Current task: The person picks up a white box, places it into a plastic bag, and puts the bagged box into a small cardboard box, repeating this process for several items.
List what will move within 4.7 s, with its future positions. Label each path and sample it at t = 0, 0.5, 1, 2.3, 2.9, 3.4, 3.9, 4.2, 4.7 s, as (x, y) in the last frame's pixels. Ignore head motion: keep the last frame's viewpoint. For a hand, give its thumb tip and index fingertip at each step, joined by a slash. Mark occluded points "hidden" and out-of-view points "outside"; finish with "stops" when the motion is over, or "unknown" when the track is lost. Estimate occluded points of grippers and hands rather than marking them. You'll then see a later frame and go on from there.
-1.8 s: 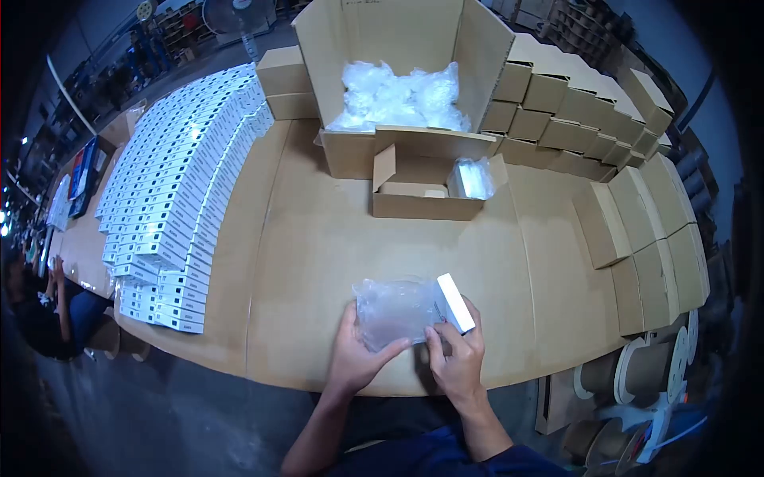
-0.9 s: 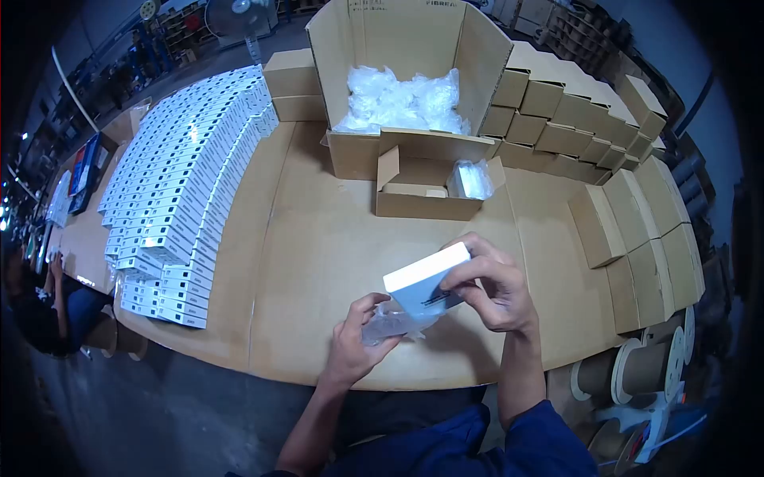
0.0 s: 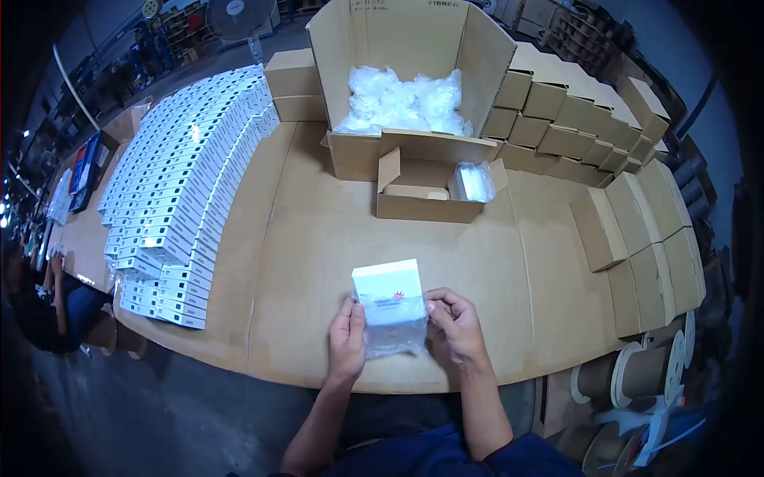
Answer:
small white box: (389, 295) (389, 317) (398, 305) (399, 316) (410, 248) (459, 168) (457, 178) stops
clear plastic bag: (393, 328) (389, 312) (392, 302) (393, 318) (402, 248) (458, 164) (458, 176) stops
left hand: (355, 304)/(370, 292) (349, 299)/(369, 287) (368, 299)/(378, 280) (383, 322)/(385, 299) (383, 278)/(377, 235) (382, 241)/(386, 194) (380, 235)/(386, 193) (372, 248)/(368, 202) (170, 282)/(145, 254)
right hand: (425, 307)/(422, 298) (424, 300)/(418, 294) (402, 316)/(407, 289) (411, 327)/(406, 302) (440, 266)/(436, 256) (469, 187)/(476, 181) (457, 189)/(462, 188) (460, 194)/(469, 187) (226, 260)/(203, 222)

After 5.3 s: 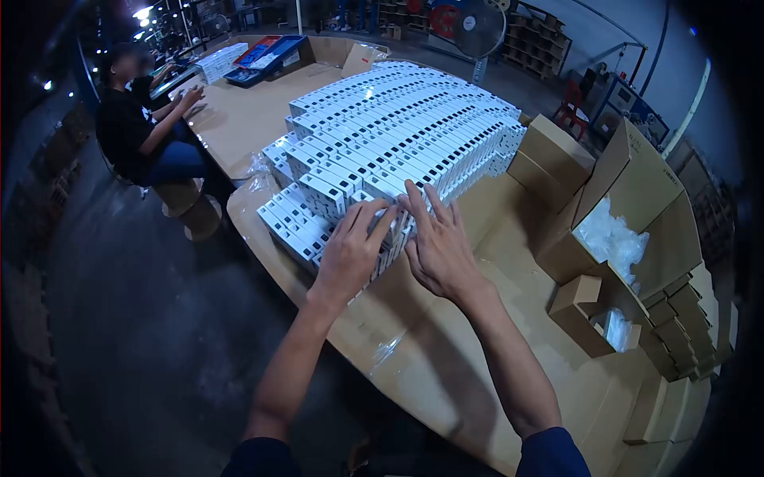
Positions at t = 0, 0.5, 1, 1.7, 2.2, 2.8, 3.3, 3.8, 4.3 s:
small white box: (384, 223) (414, 253) (614, 278) (646, 245) (668, 269) (606, 379) (595, 401) (579, 409) (598, 410)
clear plastic bag: hidden hidden hidden hidden (641, 236) (580, 374) (580, 400) (555, 400) (550, 406)
left hand: (378, 238)/(392, 211) (398, 278)/(416, 264) (577, 297)/(604, 282) (588, 255)/(580, 240) (636, 248)/(639, 227) (557, 362)/(563, 337) (580, 409)/(580, 403) (559, 352)/(553, 331) (545, 426)/(549, 410)
right hand: (413, 240)/(413, 182) (470, 256)/(491, 196) (615, 286)/(609, 267) (641, 254)/(637, 241) (654, 274)/(662, 260) (584, 393)/(587, 389) (573, 416)/(580, 410) (565, 421)/(557, 425) (593, 424)/(598, 414)

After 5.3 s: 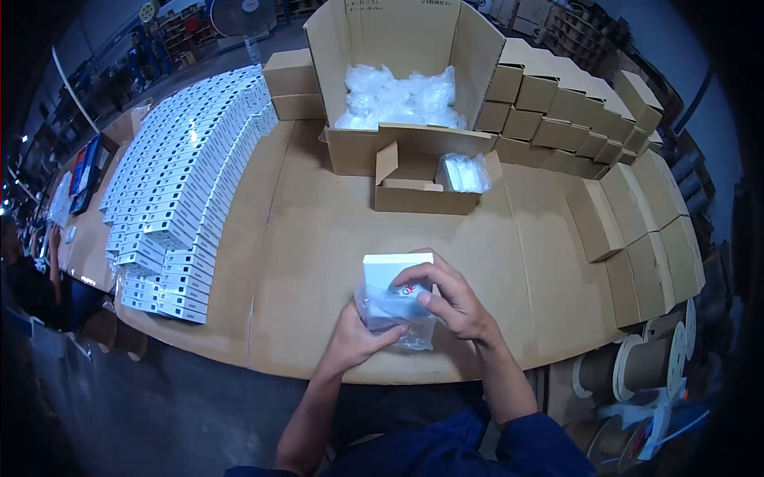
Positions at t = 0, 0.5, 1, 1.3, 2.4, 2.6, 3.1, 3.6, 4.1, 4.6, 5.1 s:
small white box: (398, 285) (388, 278) (388, 289) (387, 296) (391, 303) (390, 305) (389, 297) (449, 169) (449, 158) (448, 167) (448, 172)
clear plastic bag: (394, 315) (389, 311) (388, 291) (388, 292) (389, 298) (386, 302) (383, 299) (447, 164) (447, 153) (451, 162) (450, 169)
left hand: (405, 328)/(395, 294) (364, 291)/(376, 282) (348, 287)/(368, 270) (349, 291)/(364, 271) (355, 283)/(364, 282) (354, 284)/(362, 281) (382, 306)/(384, 292) (370, 242)/(371, 204) (419, 215)/(422, 183) (398, 232)/(426, 201) (399, 234)/(425, 201)
right hand: (419, 300)/(401, 285) (411, 302)/(416, 270) (415, 294)/(417, 289) (416, 282)/(416, 279) (398, 314)/(396, 292) (400, 315)/(399, 293) (415, 309)/(408, 292) (462, 192)/(466, 182) (457, 171)/(463, 164) (448, 176)/(456, 174) (448, 185)/(451, 187)

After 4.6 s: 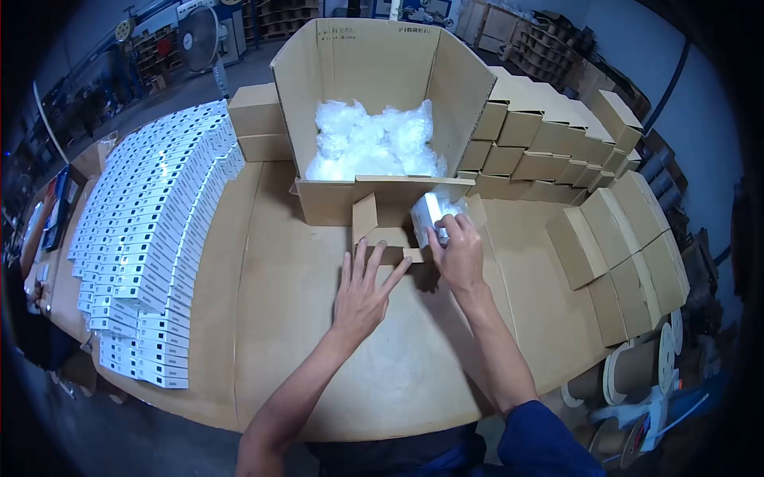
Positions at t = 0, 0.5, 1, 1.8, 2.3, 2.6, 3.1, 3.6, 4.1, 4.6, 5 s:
small white box: hidden hidden hidden (129, 310) (142, 326) (255, 255) (428, 113) (427, 106) (433, 174) (424, 351) (430, 353)
clear plastic bag: hidden hidden hidden hidden hidden hidden hidden (379, 115) (392, 190) (378, 346) (381, 355)
left hand: (380, 290)/(409, 258) (380, 291)/(407, 258) (230, 344)/(212, 317) (131, 324)/(122, 302) (151, 351)/(144, 331) (257, 306)/(268, 285) (351, 150)/(340, 146) (364, 90)/(357, 90) (347, 122)/(337, 123) (370, 298)/(360, 284) (403, 386)/(373, 338)
right hand: (432, 230)/(440, 226) (431, 237)/(434, 238) (262, 290)/(240, 254) (159, 304)/(127, 271) (176, 305)/(162, 261) (278, 254)/(259, 236) (428, 125)/(419, 119) (402, 120)/(415, 100) (418, 197)/(423, 208) (414, 358)/(407, 359) (416, 372)/(412, 366)

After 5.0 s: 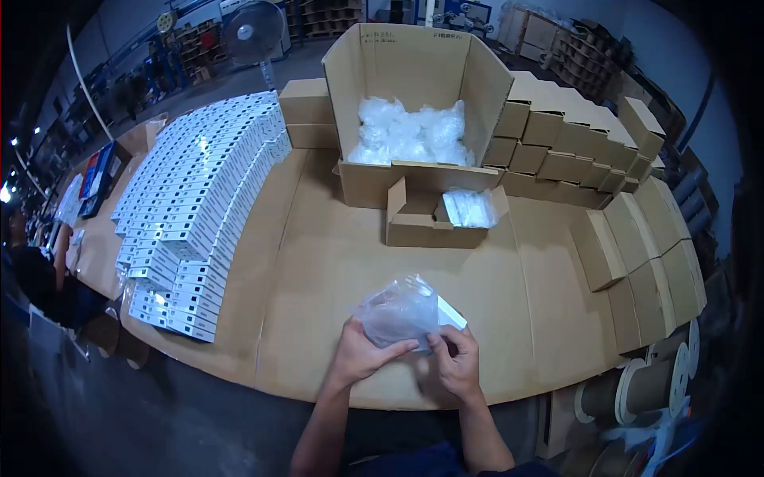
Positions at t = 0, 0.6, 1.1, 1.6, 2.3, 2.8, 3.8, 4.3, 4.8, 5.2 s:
small white box: (444, 320) (438, 291) (427, 309) (406, 312) (397, 324) (402, 333) (398, 335) (399, 330) (427, 232) (437, 196)
clear plastic bag: (399, 315) (415, 345) (403, 345) (399, 342) (393, 329) (399, 330) (393, 331) (391, 332) (423, 228) (435, 192)
left hand: (416, 345)/(394, 298) (421, 358)/(410, 329) (412, 356)/(401, 333) (387, 338)/(393, 322) (358, 319)/(373, 302) (378, 322)/(389, 306) (365, 315)/(371, 309) (388, 334)/(393, 322) (374, 272)/(373, 236) (387, 263)/(398, 222)
right hand: (429, 336)/(427, 331) (458, 302)/(487, 283) (442, 306)/(452, 287) (417, 295)/(422, 285) (429, 316)/(429, 312) (437, 304)/(440, 305) (406, 344)/(404, 326) (414, 340)/(412, 322) (448, 252)/(453, 243) (448, 215)/(449, 208)

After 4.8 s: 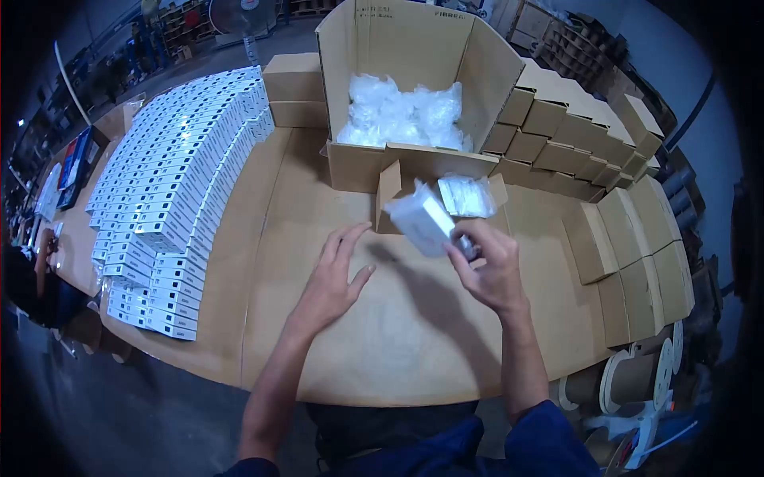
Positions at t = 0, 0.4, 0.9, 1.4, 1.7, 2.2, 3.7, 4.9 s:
small white box: (426, 223) (435, 182) (440, 194) (442, 196) (443, 195) (443, 195) (443, 195) hidden
clear plastic bag: (421, 218) (432, 178) (441, 191) (443, 193) (446, 193) (446, 193) (446, 193) hidden
small white box: hidden hidden hidden hidden hidden (148, 245) (477, 74) (474, 141)
clear plastic bag: hidden hidden hidden hidden hidden hidden (439, 110) (414, 153)
left hand: (367, 265)/(367, 226) (379, 253)/(392, 210) (376, 252)/(384, 205) (342, 272)/(334, 219) (179, 274)/(156, 243) (149, 257)/(141, 228) (437, 113)/(436, 98) (397, 156)/(399, 152)
right hand: (451, 247)/(457, 237) (448, 205)/(450, 197) (441, 201)/(448, 199) (437, 209)/(449, 189) (275, 242)/(265, 187) (189, 237)/(156, 199) (479, 71)/(465, 63) (452, 160)/(451, 174)

